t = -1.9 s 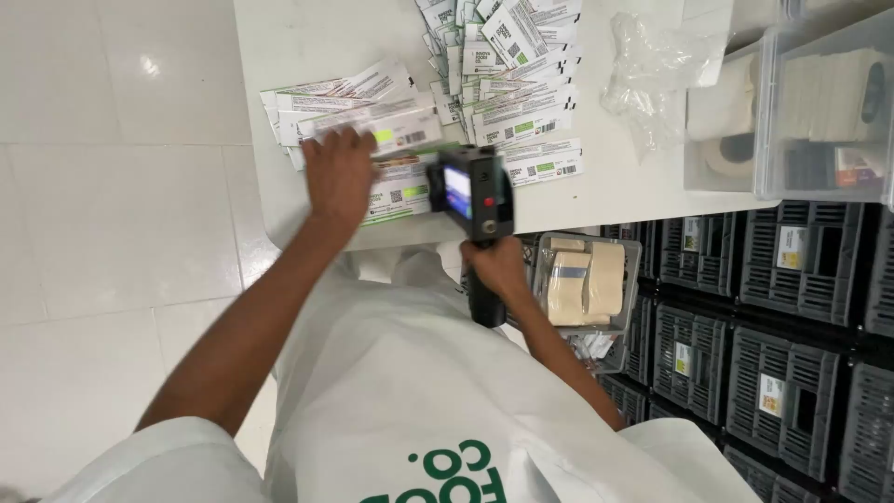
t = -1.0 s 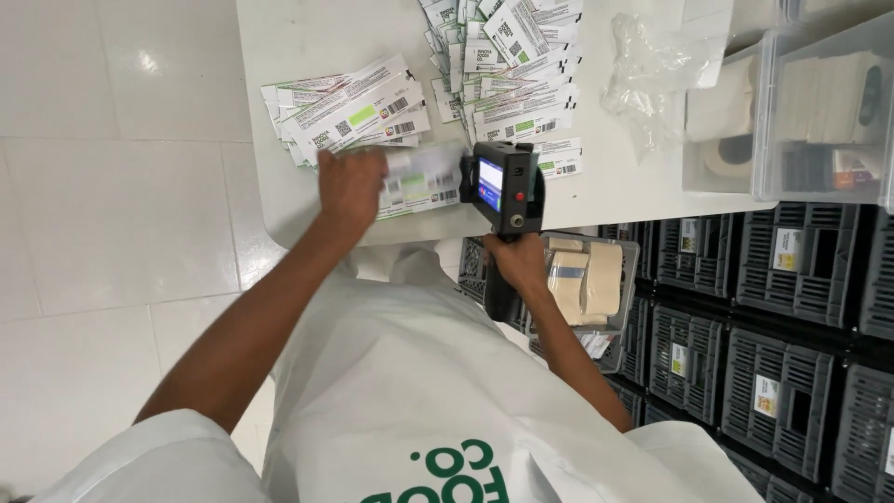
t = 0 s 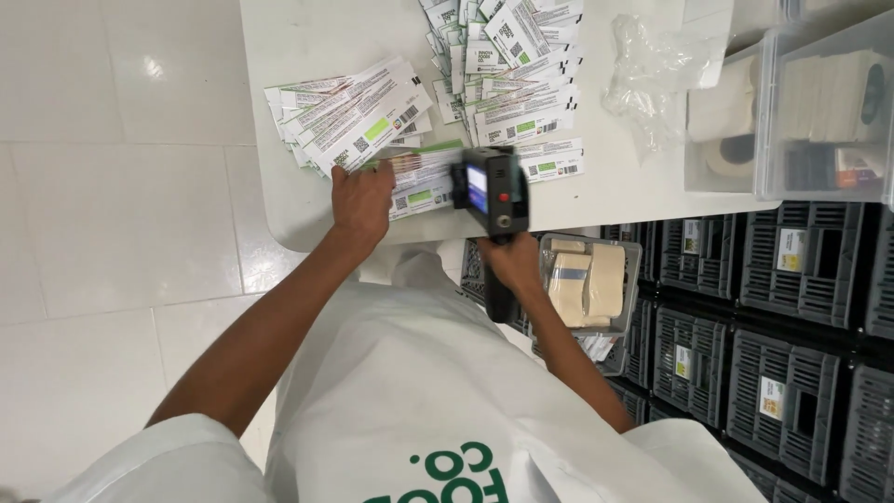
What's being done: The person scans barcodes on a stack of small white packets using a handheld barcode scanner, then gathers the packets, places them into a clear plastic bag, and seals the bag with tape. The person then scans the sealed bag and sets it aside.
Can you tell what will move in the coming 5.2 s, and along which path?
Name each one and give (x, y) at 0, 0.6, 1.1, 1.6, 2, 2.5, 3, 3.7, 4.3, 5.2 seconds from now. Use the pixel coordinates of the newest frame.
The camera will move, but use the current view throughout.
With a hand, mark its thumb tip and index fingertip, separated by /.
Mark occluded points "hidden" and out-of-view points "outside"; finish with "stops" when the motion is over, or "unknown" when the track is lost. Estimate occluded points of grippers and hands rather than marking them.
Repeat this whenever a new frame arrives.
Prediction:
black handheld scanner: (494, 198) (505, 196) (502, 195) (464, 202) (501, 198) (516, 195) (475, 202) (478, 199) (493, 196) (458, 201)
white barcode packet: (405, 194) (366, 119) hidden hidden hidden hidden hidden hidden hidden hidden
white barcode packet: hidden (401, 174) (375, 124) hidden hidden hidden hidden hidden hidden hidden
white barcode packet: hidden hidden (408, 197) (366, 125) hidden hidden hidden hidden hidden hidden
white barcode packet: hidden hidden hidden (401, 195) (389, 144) (372, 130) hidden hidden hidden hidden
white barcode packet: hidden hidden hidden hidden hidden (406, 189) (369, 135) hidden hidden hidden
white barcode packet: hidden hidden hidden hidden hidden hidden (407, 196) (367, 133) hidden hidden
white barcode packet: hidden hidden hidden hidden hidden hidden hidden (405, 191) (359, 119) hidden
white barcode packet: hidden hidden hidden hidden hidden hidden hidden hidden (407, 194) (363, 119)
left hand: (381, 197)/(383, 192) (375, 176)/(376, 174) (379, 192)/(382, 196) (386, 195)/(386, 170) (360, 142)/(362, 144) (378, 191)/(379, 189) (378, 197)/(381, 197) (376, 192)/(378, 190) (383, 197)/(382, 194) (382, 200)/(378, 180)
right hand: (480, 244)/(488, 247) (488, 242)/(493, 246) (487, 242)/(498, 236) (461, 253)/(467, 256) (485, 245)/(491, 245) (500, 241)/(508, 244) (468, 248)/(475, 245) (472, 243)/(478, 247) (486, 241)/(490, 241) (455, 247)/(460, 247)

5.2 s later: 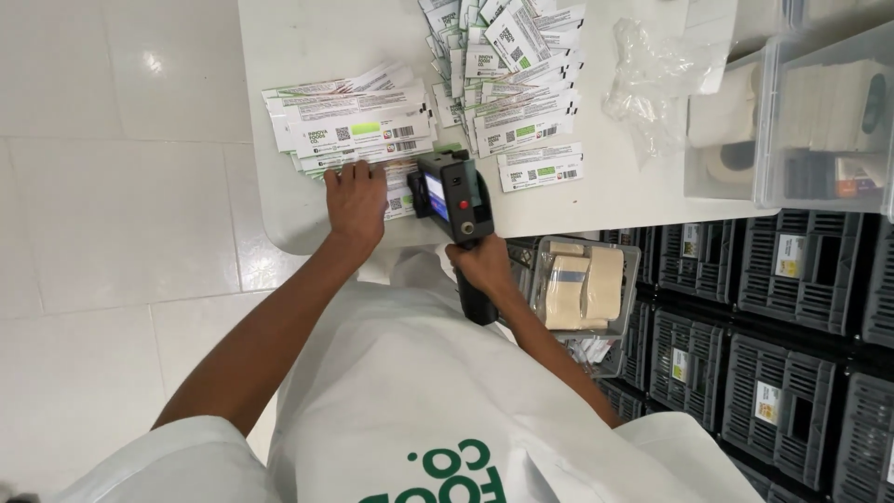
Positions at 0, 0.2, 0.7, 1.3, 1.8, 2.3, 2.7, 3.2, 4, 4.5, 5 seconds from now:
black handheld scanner: (455, 205) (496, 196) (493, 198) (505, 197) (500, 196) (494, 198) (463, 201) (462, 203) (491, 202) (497, 200) (499, 199)
white barcode packet: (397, 194) (403, 184) (365, 133) hidden hidden hidden hidden hidden hidden hidden hidden
white barcode packet: hidden hidden (402, 190) (365, 132) hidden hidden hidden hidden hidden hidden hidden
white barcode packet: hidden hidden hidden (396, 172) (352, 125) hidden hidden hidden hidden hidden hidden
white barcode packet: hidden hidden hidden hidden (399, 180) (364, 130) hidden hidden hidden hidden hidden
white barcode packet: hidden hidden hidden hidden hidden (400, 187) (355, 125) hidden hidden hidden hidden
white barcode packet: hidden hidden hidden hidden hidden hidden (399, 191) (361, 115) hidden hidden hidden
white barcode packet: hidden hidden hidden hidden hidden hidden hidden (398, 193) (380, 139) (363, 112) hidden
white barcode packet: hidden hidden hidden hidden hidden hidden hidden hidden (402, 190) (385, 152) (362, 115)
white barcode packet: hidden hidden hidden hidden hidden hidden hidden hidden hidden (402, 194) (390, 157)
left hand: (379, 203)/(375, 184) (381, 195)/(378, 189) (376, 196)/(377, 187) (367, 182)/(368, 178) (379, 183)/(375, 177) (372, 192)/(372, 191) (366, 192)/(372, 188) (375, 202)/(373, 183) (350, 155)/(349, 139) (352, 159)/(351, 149) (356, 167)/(358, 161)
right hand: (452, 252)/(457, 251) (483, 242)/(487, 242) (480, 245)/(484, 248) (487, 244)/(491, 246) (483, 242)/(486, 242) (479, 245)/(483, 250) (459, 245)/(464, 248) (455, 248)/(459, 253) (476, 249)/(481, 255) (478, 247)/(486, 249) (482, 245)/(486, 248)

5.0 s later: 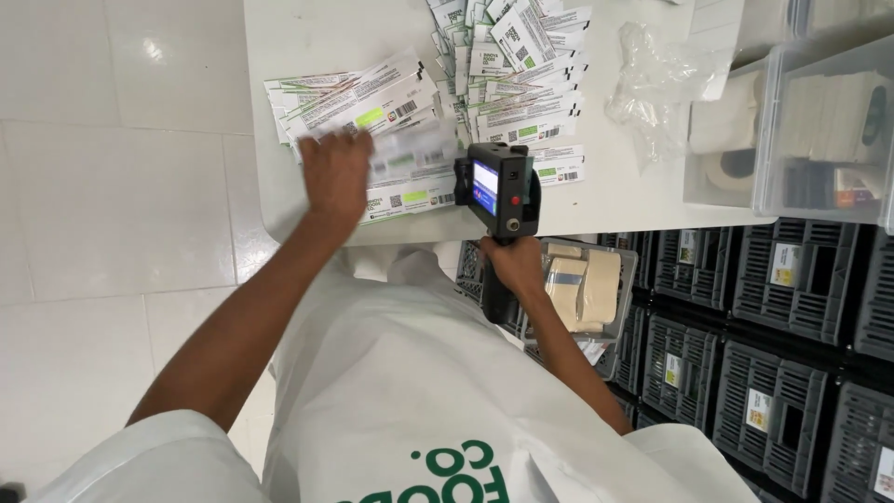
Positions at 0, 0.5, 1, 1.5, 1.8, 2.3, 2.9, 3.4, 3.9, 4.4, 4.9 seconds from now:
black handheld scanner: (500, 200) (507, 199) (501, 197) (485, 201) (521, 207) (526, 215) (529, 215) (522, 211) (467, 202) (484, 199) (520, 197)
white barcode packet: (393, 154) (370, 123) hidden hidden hidden hidden hidden hidden hidden hidden hidden
white barcode packet: (405, 193) (398, 171) (378, 134) hidden hidden hidden hidden hidden hidden hidden hidden
white barcode packet: hidden hidden (403, 181) (353, 88) (353, 88) (353, 88) (363, 38) (349, 19) stops
white barcode packet: hidden hidden hidden hidden hidden hidden hidden hidden (398, 181) (375, 115) (374, 128)
left hand: (358, 163)/(360, 157) (363, 170)/(367, 168) (378, 191)/(379, 186) (373, 192)/(378, 182) (374, 186)/(379, 179) (372, 185)/(379, 174) (394, 118)/(383, 78) (419, 220)/(420, 139) (377, 188)/(373, 173) (362, 147)/(361, 116) (372, 177)/(368, 172)
right hand: (482, 245)/(486, 248) (485, 243)/(488, 248) (488, 242)/(495, 240) (476, 243)/(483, 243) (494, 247)/(506, 242) (504, 258)/(517, 250) (509, 261)/(508, 267) (499, 259)/(516, 243) (456, 253)/(461, 253) (467, 245)/(474, 252) (490, 240)/(497, 244)

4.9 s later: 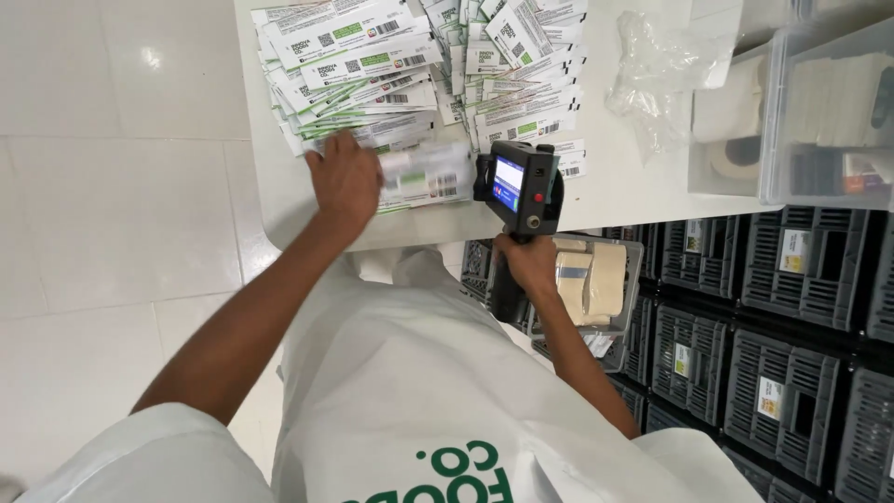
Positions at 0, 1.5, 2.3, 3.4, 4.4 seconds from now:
black handheld scanner: (521, 197) (460, 200) (504, 196) (494, 194) (496, 195)
left hand: (372, 182)/(368, 177) (374, 198)/(374, 181) (352, 149)/(352, 137) (352, 150)/(353, 138) (356, 157)/(356, 143)
right hand: (492, 242)/(499, 245) (458, 247)/(461, 252) (484, 246)/(490, 249) stops

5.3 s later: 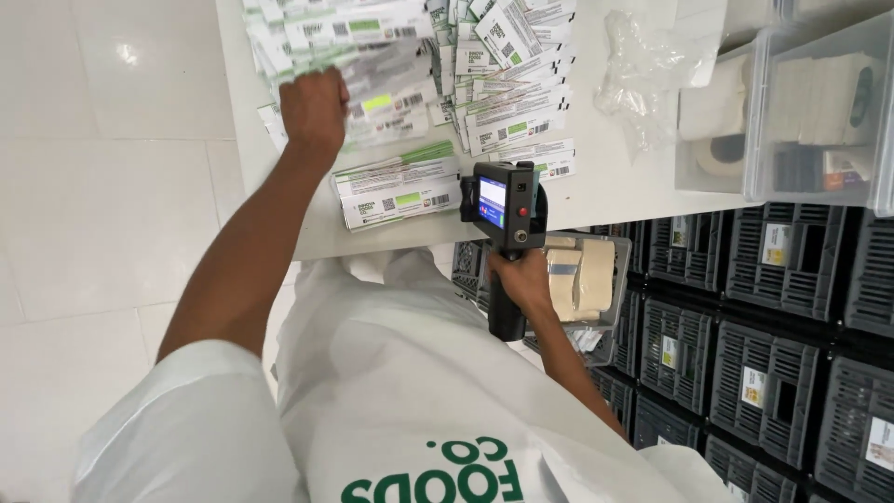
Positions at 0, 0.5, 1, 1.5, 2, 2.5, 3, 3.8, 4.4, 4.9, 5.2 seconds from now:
black handheld scanner: (507, 212) (461, 206) (452, 205) (446, 206) (449, 204) (466, 200) (512, 194) (524, 195) (437, 211) (474, 203) (451, 209)
white barcode packet: hidden (394, 199) (344, 131) hidden hidden hidden hidden hidden hidden hidden hidden
white barcode packet: hidden hidden (388, 194) (353, 139) hidden hidden hidden hidden hidden hidden hidden
white barcode packet: hidden hidden hidden (386, 197) (345, 135) hidden hidden hidden hidden hidden hidden
white barcode packet: hidden hidden hidden hidden (388, 198) (363, 131) hidden hidden hidden hidden hidden
white barcode packet: hidden hidden hidden hidden hidden (390, 194) (374, 146) (346, 126) hidden hidden hidden
white barcode packet: hidden hidden hidden hidden hidden hidden (397, 195) (392, 184) (378, 201) (351, 135) (349, 133)
left hand: (328, 108)/(340, 105) (368, 207)/(368, 201) (359, 196)/(362, 191) (365, 201)/(364, 184) (363, 202)/(368, 182) (362, 176)/(358, 148) (336, 159)/(338, 145) (361, 195)/(365, 199) (355, 204)/(355, 196) (329, 160)/(327, 143) (355, 206)/(356, 203)
right hand: (493, 267)/(492, 267) (457, 251)/(463, 250) (452, 254)/(457, 254) (443, 255)/(447, 257) (447, 256)/(451, 255) (457, 252)/(464, 252) (485, 241)/(495, 238) (495, 245)/(501, 240) (439, 260)/(445, 263) (466, 254)/(474, 255) (449, 258)/(456, 259)

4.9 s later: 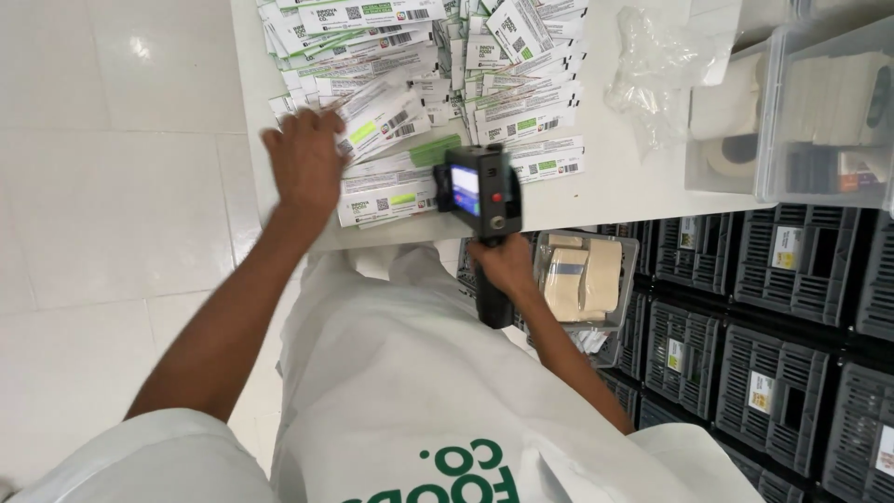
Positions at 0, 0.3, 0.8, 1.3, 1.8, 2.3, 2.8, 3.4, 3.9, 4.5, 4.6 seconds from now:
black handheld scanner: (482, 198) (459, 203) (515, 202) (539, 210) (527, 204) (467, 208) (508, 205) (495, 206) (513, 204) (489, 206) (468, 209)
stack of white and green packets: (394, 186) (394, 186) (418, 181) (418, 163) (424, 203) (411, 205) stops
white barcode packet: hidden hidden hidden hidden hidden (404, 197) (389, 133) hidden hidden hidden hidden
white barcode packet: hidden hidden hidden hidden hidden hidden (414, 194) (387, 134) hidden hidden hidden
white barcode packet: hidden hidden hidden hidden hidden hidden hidden (413, 196) (397, 151) hidden hidden
white barcode packet: hidden hidden hidden hidden hidden hidden hidden hidden (419, 198) (382, 143) (372, 142)
left hand: (338, 154)/(337, 136) (363, 200)/(364, 198) (402, 180)/(404, 149) (414, 167)/(400, 149) (395, 193)/(398, 176) (394, 194)/(389, 191) (365, 148)/(361, 129) (364, 162)/(362, 145) (358, 156)/(360, 150) (355, 165)/(357, 152) (389, 206)/(384, 180)
right hand: (473, 249)/(481, 251) (456, 253)/(463, 254) (488, 250)/(497, 242) (505, 253)/(519, 239) (502, 249)/(506, 244) (460, 257)/(468, 253) (485, 254)/(493, 254) (478, 255)/(482, 259) (491, 252)/(501, 244) (472, 256)/(481, 257) (459, 261)/(468, 259)

